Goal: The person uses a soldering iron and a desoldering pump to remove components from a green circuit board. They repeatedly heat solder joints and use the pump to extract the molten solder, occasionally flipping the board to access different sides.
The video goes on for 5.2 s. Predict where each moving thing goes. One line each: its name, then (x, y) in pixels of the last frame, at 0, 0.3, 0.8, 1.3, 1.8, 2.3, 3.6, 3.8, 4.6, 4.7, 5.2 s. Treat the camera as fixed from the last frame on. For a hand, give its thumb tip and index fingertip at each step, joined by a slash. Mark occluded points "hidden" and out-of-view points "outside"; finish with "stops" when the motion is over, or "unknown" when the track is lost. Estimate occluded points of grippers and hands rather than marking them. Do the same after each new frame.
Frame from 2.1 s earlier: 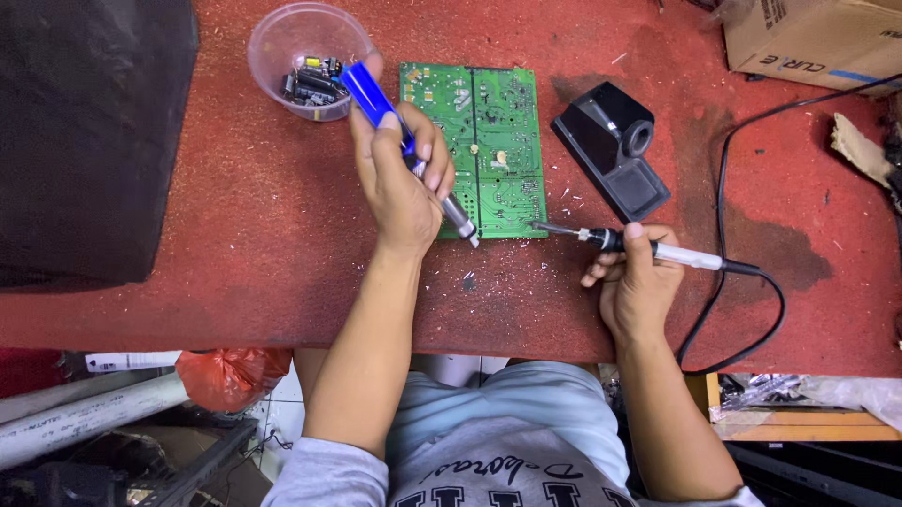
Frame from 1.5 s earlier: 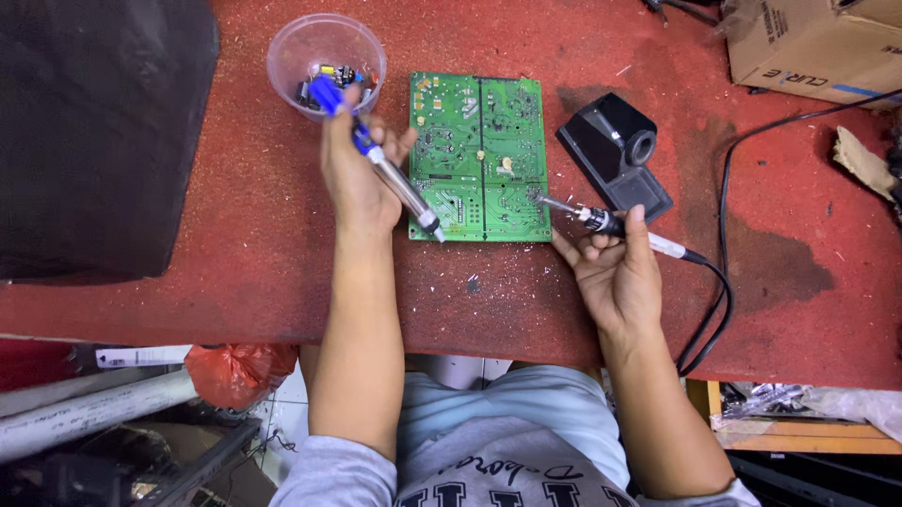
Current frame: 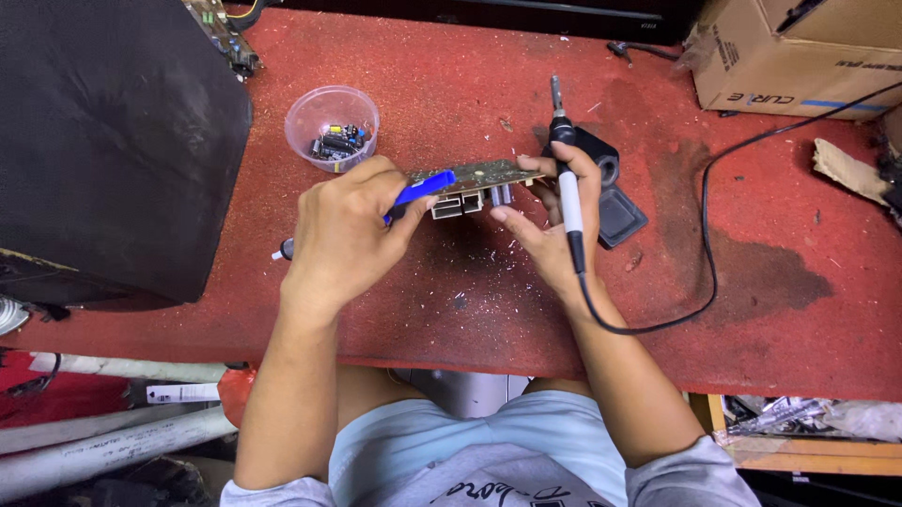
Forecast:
green circuit board: (472, 180) (466, 177) (465, 183) (456, 183) (446, 140) (447, 129) (443, 138) (437, 144) (425, 202) (428, 201) (433, 201)
soldering iron: (567, 176) (565, 171) (565, 186) (554, 186) (543, 116) (543, 113) (545, 123) (532, 139) (566, 250) (597, 259) (639, 269)
blue and silver desoldering pump: (364, 217) (364, 209) (366, 218) (361, 214) (368, 149) (382, 148) (382, 170) (390, 177) (388, 261) (390, 261) (393, 266)
left hand: (425, 201)/(405, 208) (425, 192)/(400, 206) (428, 204)/(398, 214) (423, 199)/(395, 213) (415, 110)/(411, 97) (442, 126)/(422, 67) (441, 140)/(412, 78) (454, 166)/(405, 92) (451, 256)/(403, 216) (451, 256)/(406, 217) (451, 262)/(411, 221)
right hand: (490, 210)/(559, 148) (489, 199)/(557, 144) (484, 212)/(551, 160) (489, 211)/(542, 166) (487, 141)/(524, 98) (497, 124)/(520, 85) (485, 139)/(513, 113) (480, 152)/(504, 123) (556, 254)/(548, 231) (590, 268)/(582, 224) (642, 257)/(598, 251)

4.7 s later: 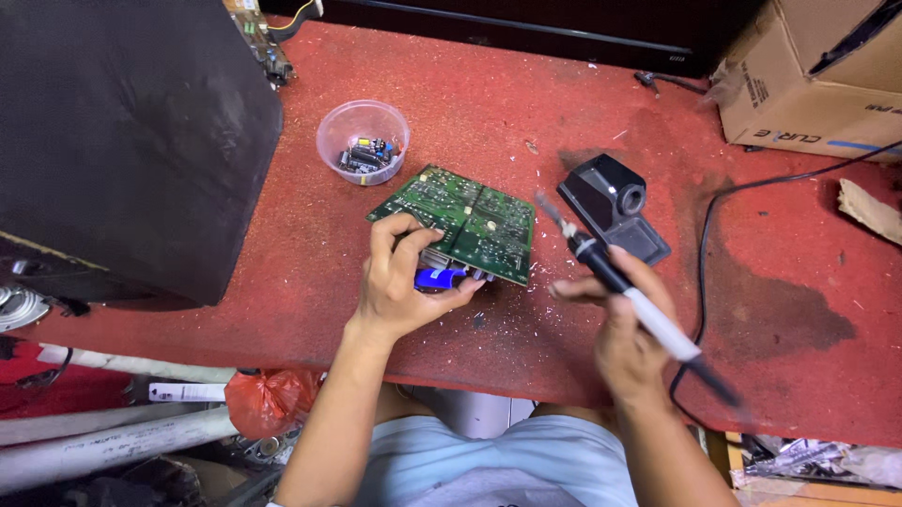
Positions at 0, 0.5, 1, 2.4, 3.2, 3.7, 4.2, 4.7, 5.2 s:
green circuit board: (459, 223) (465, 224) (464, 224) (456, 221) (459, 223) (461, 222) (465, 222) (485, 194) (475, 151)
soldering iron: (627, 292) (668, 304) (656, 302) (644, 321) (649, 327) (644, 336) (610, 299) (610, 191) (605, 161)
blue and silver desoldering pump: (416, 279) (420, 285) (419, 280) (413, 272) (418, 273) (420, 275) (424, 271) (444, 256) (484, 225)
left hand: (476, 278)/(435, 236) (477, 284)/(441, 242) (476, 284)/(439, 244) (478, 283)/(434, 234) (483, 284)/(442, 234) (483, 285)/(444, 236) (489, 276)/(446, 235) (497, 230)/(475, 205) (522, 173)/(509, 183)
right hand: (621, 301)/(612, 255) (673, 293)/(626, 283) (657, 289)/(617, 284) (641, 312)/(610, 302) (644, 320)/(619, 304) (632, 328)/(607, 311) (594, 304)/(592, 280) (567, 187)/(596, 161) (559, 149)/(592, 126)

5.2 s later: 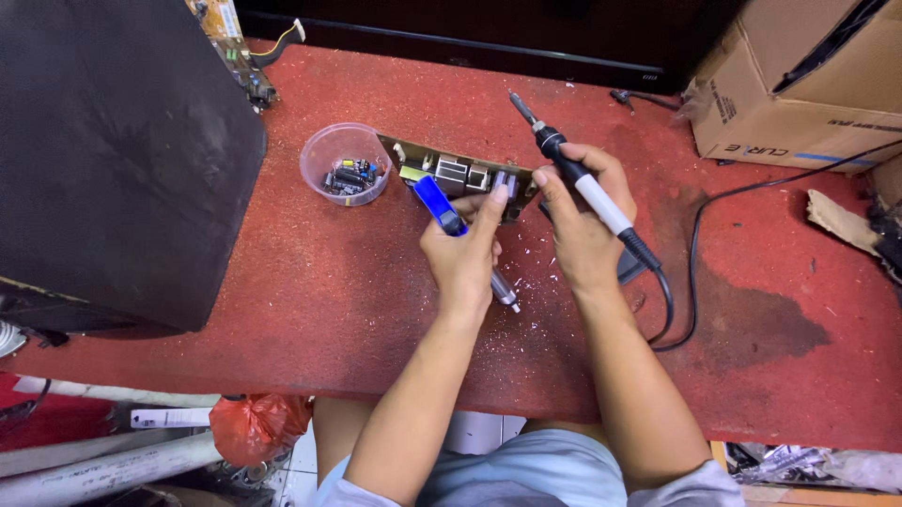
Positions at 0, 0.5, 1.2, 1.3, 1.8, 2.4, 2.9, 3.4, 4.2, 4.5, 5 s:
blue and silver desoldering pump: (468, 244) (475, 252) (409, 226) (421, 219) (429, 205) (403, 223) (449, 241) (453, 243) (449, 234) (438, 261) (389, 250)
left hand: (504, 192)/(492, 202) (495, 195)/(492, 207) (478, 195)/(344, 167) (488, 193)/(348, 157) (502, 198)/(383, 141) (463, 206)/(369, 156) (479, 209)/(490, 183) (490, 216)/(488, 181) (491, 215)/(493, 195) (476, 228)/(477, 224) (394, 203)/(396, 200)

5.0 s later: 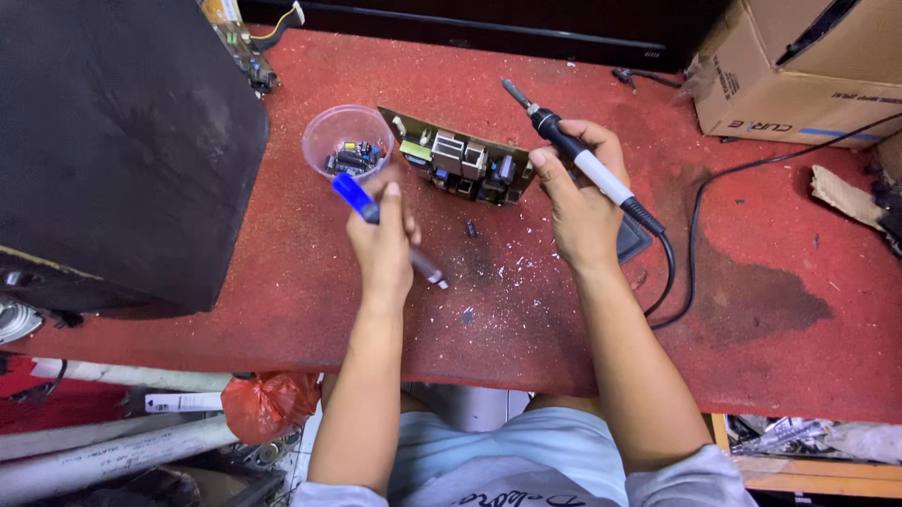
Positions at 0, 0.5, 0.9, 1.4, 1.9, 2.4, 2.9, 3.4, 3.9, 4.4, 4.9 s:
green circuit board: (458, 159) (457, 167) (455, 170) (460, 216) (480, 241) (480, 242) (470, 237) stops
soldering iron: (582, 158) (580, 171) (579, 176) (576, 239) (579, 284) (629, 273) (614, 238) (607, 245) (593, 259) stops
blue and silver desoldering pump: (390, 231) (405, 246) (435, 249) (437, 305) (460, 254) (394, 270) (396, 292) (437, 267) (428, 267) stops
small dark capacitor: (471, 228) (471, 228) (476, 256) (486, 315) (505, 249) (494, 251) (494, 251) hidden hidden hidden hidden
left hand: (395, 185)/(397, 181) (425, 208)/(420, 206) (484, 242)/(459, 232) (476, 327)/(473, 304) (500, 257)/(487, 248) (428, 259)/(423, 261) (471, 320)/(431, 242) (478, 260)/(466, 259) (468, 260)/(458, 253) stops
right hand: (535, 152)/(565, 125) (532, 169)/(565, 140) (527, 172)/(563, 142) (528, 247)/(558, 209) (554, 291)/(572, 257) (614, 265)/(609, 247) (609, 219)/(592, 228) (598, 231)/(586, 231) (582, 245)/(570, 243) stops

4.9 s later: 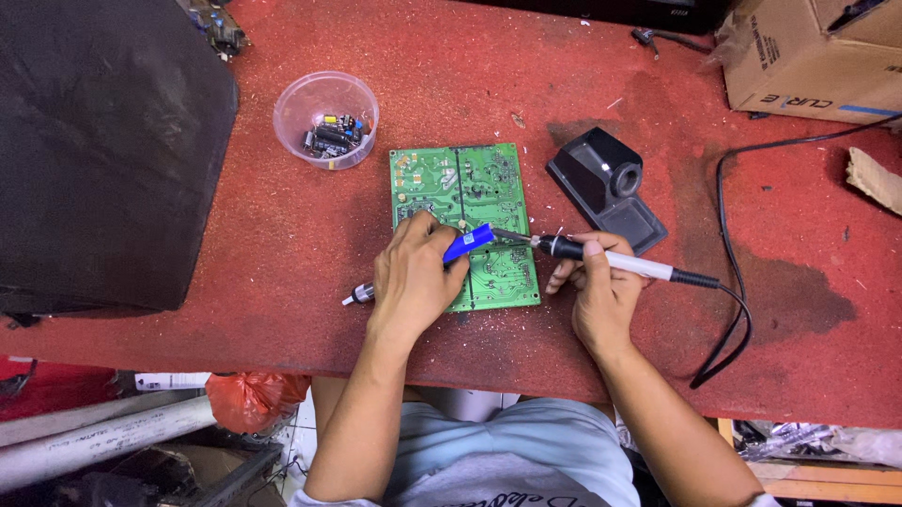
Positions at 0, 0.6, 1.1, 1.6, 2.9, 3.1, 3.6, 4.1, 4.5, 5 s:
soldering iron: (602, 256) (602, 256) (612, 257) (620, 256) (632, 258) (630, 257) (624, 255) (621, 252) (628, 245) (630, 245)
blue and silver desoldering pump: (419, 266) (418, 265) (418, 266) (414, 266) (379, 250) (384, 270) stops
left hand: (461, 258)/(453, 249) (463, 259)/(453, 248) (451, 256)/(453, 235) (447, 239)/(445, 224) (444, 235)/(412, 226) (455, 258)/(416, 235) (444, 255)/(411, 241) (442, 253)/(412, 245) (436, 252)/(410, 246) (434, 249)/(411, 247)
right hand: (593, 242)/(579, 237) (592, 241)/(577, 237) (606, 240)/(591, 236) (614, 240)/(598, 234) (626, 236)/(602, 245) (622, 233)/(598, 250) (617, 229)/(591, 248) (614, 227)/(588, 247) (624, 221)/(597, 242) (626, 222)/(599, 242)

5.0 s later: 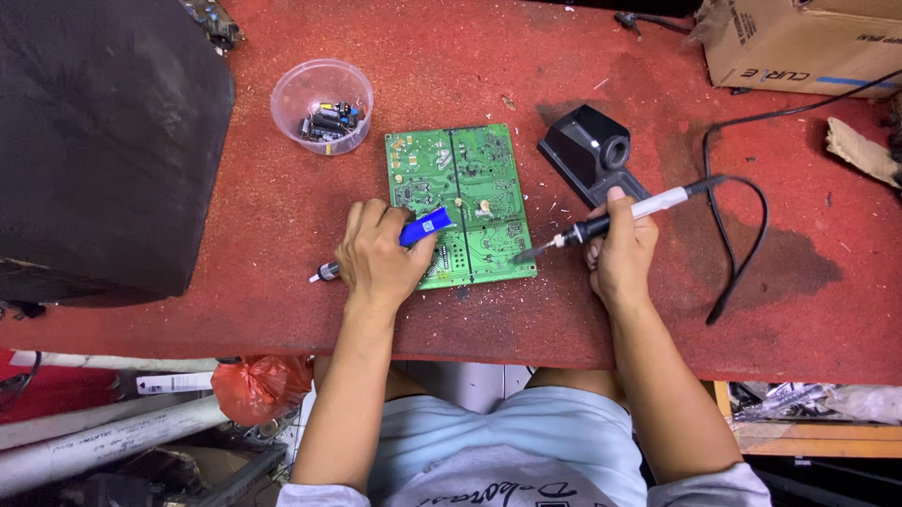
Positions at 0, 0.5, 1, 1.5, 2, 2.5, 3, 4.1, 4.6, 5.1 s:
green circuit board: (459, 204) (459, 204) (459, 204) (473, 169) (461, 156) (466, 210) (461, 221) (463, 165) (464, 157) (464, 157)
soldering iron: (622, 214) (623, 214) (637, 215) (681, 214) (691, 220) (708, 210) (660, 201) (631, 185) (633, 196) (630, 195)
blue and silver desoldering pump: (381, 248) (380, 247) (390, 296) (363, 198) (351, 185) (372, 283) (383, 311) (405, 258) stops
left hand: (432, 224)/(409, 222) (431, 221)/(406, 224) (436, 296)/(430, 284) (423, 194)/(424, 190) (405, 170)/(403, 170) (441, 264)/(434, 265) (444, 291)/(437, 295) (441, 251)/(446, 239) (445, 247)/(452, 232) (442, 251)/(451, 231)
right hand: (616, 191)/(592, 214) (616, 192)/(591, 213) (637, 191)/(608, 208) (704, 197)/(664, 192) (717, 203)/(670, 195) (744, 187)/(681, 193) (665, 172)/(623, 196) (620, 161)/(601, 183) (603, 176)/(606, 190) (602, 178)/(603, 191)

